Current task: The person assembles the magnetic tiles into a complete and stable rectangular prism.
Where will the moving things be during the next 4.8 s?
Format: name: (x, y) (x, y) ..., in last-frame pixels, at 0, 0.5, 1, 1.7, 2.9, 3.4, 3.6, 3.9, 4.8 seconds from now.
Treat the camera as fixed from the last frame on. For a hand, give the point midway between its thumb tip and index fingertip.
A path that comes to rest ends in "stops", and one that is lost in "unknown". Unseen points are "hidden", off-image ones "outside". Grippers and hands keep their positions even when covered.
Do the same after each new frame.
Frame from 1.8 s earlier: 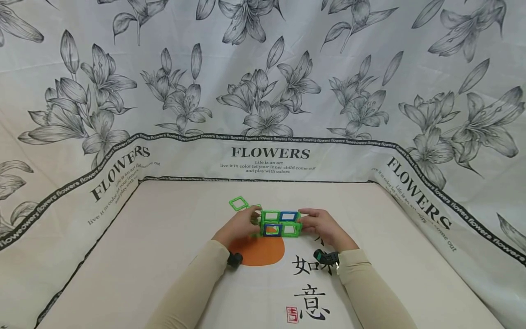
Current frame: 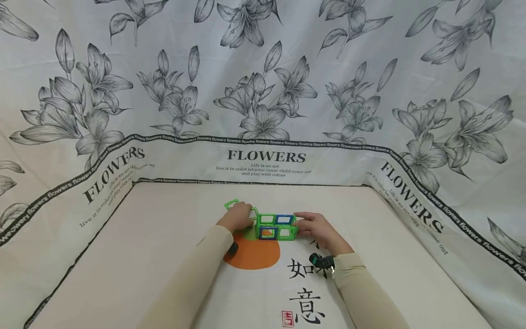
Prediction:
green square magnetic tile: (251, 213) (251, 214) (250, 214) (249, 209) (265, 206) (277, 212) (280, 215) (283, 217) (286, 219)
left hand: (260, 215) (260, 218) (258, 219) (256, 212) (274, 207) (285, 213) (289, 215) (292, 217) (297, 221)

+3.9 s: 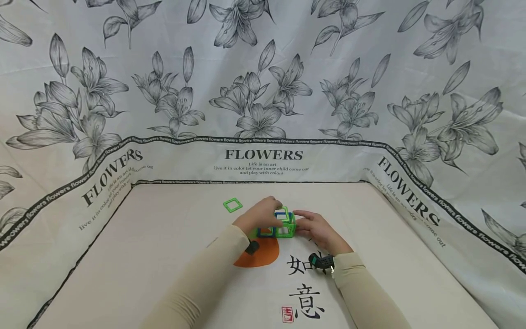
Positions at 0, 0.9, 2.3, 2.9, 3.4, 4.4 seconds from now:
left hand: (289, 214) (295, 218) (286, 208) (266, 199) (250, 201) (243, 206)

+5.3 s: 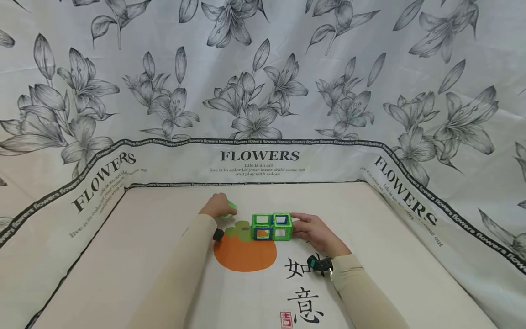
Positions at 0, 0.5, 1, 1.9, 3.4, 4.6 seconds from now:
green square magnetic tile: (231, 207) (238, 205) (245, 205) (255, 213) (262, 219) (262, 220)
left hand: (240, 209) (247, 208) (253, 206) (263, 214) (275, 221) (273, 221)

